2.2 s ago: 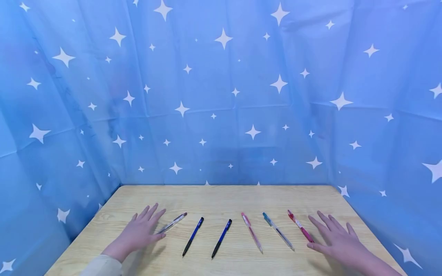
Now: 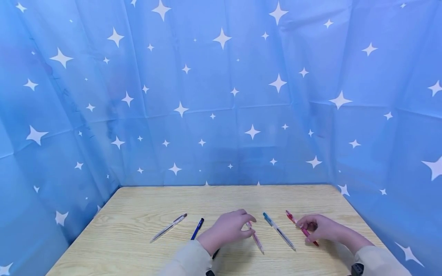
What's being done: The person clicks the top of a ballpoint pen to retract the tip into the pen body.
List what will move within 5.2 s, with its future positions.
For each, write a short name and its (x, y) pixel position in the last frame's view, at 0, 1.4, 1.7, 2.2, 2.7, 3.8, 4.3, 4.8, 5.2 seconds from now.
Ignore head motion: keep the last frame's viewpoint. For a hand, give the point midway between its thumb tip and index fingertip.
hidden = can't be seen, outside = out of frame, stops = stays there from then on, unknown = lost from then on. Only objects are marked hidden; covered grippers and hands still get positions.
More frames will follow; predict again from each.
red pen: (303, 228) (303, 231) (296, 231) (283, 228) (267, 224) (247, 210) (242, 209) stops
left hand: (260, 229) (276, 234) (273, 232) (265, 224) (259, 208) (252, 189) (246, 187) (247, 191) (246, 193)
right hand: (307, 234) (312, 241) (305, 239) (291, 237) (279, 237) (255, 225) (249, 222) (248, 224) (248, 226)

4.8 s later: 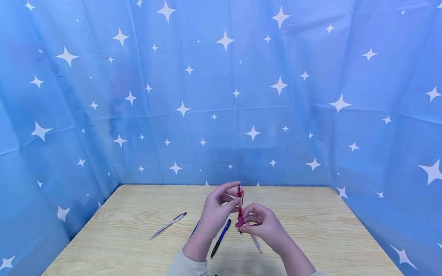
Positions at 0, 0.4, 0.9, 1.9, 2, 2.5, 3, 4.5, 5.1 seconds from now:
red pen: (240, 209) (240, 210) (244, 211) (270, 203) (275, 204) (287, 213) (297, 220) (299, 230) (286, 219)
left hand: (246, 190) (246, 192) (246, 195) (266, 188) (271, 189) (282, 204) (292, 222) (292, 229) (275, 225)
right hand: (247, 223) (247, 224) (249, 227) (275, 223) (279, 224) (299, 231) (312, 234) (310, 237) (290, 235)

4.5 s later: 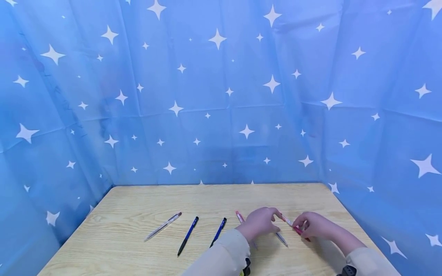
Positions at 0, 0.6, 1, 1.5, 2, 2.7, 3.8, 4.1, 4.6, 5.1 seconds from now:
clear pen with teal top: (276, 232) (276, 232) (271, 228) (270, 229) (271, 233) (265, 226) (242, 207) (235, 201) stops
left hand: (286, 225) (270, 222) (262, 224) (258, 227) (257, 225) (251, 215) (242, 188) (236, 182) (237, 178) (239, 179)
right hand: (304, 233) (284, 231) (276, 236) (276, 237) (279, 242) (276, 231) (249, 215) (241, 210) (239, 210) (238, 211)

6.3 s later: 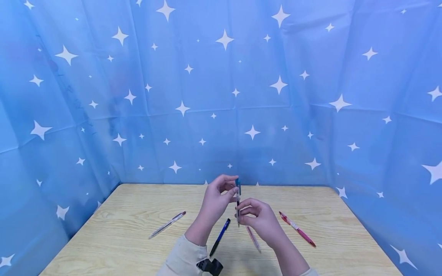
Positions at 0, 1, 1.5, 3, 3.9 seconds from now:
clear pen with teal top: (238, 202) (260, 199) (273, 210) (281, 233) (272, 223)
left hand: (244, 183) (261, 186) (270, 205) (270, 232) (252, 230)
right hand: (243, 213) (266, 216) (280, 226) (286, 239) (255, 236)

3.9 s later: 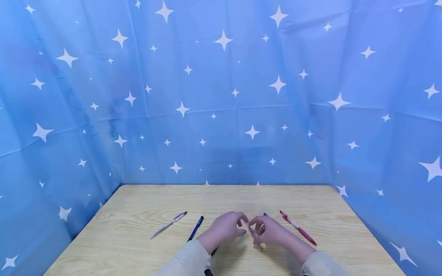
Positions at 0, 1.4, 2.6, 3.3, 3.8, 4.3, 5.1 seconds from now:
light pink pen: (251, 232) (252, 236) (238, 222) (234, 208) stops
left hand: (252, 229) (246, 232) (237, 203) (237, 188) (237, 182) (237, 184) (238, 186)
right hand: (256, 235) (265, 249) (247, 232) (240, 221) (238, 215) stops

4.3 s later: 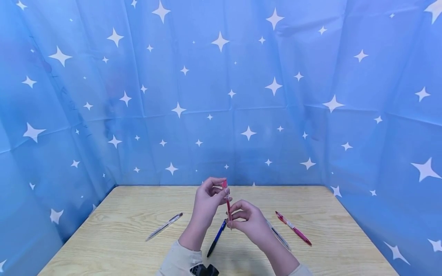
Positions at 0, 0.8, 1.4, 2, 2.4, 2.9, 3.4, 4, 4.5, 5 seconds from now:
light pink pen: (228, 205) (231, 208) (233, 206) (245, 219) (250, 231) stops
left hand: (233, 185) (235, 187) (237, 185) (237, 207) (233, 221) (227, 230) (220, 230) (224, 235) (223, 245) (219, 247)
right hand: (234, 217) (234, 219) (237, 220) (246, 225) (251, 240) (251, 246) (250, 247) (241, 236) (235, 242) (234, 242)

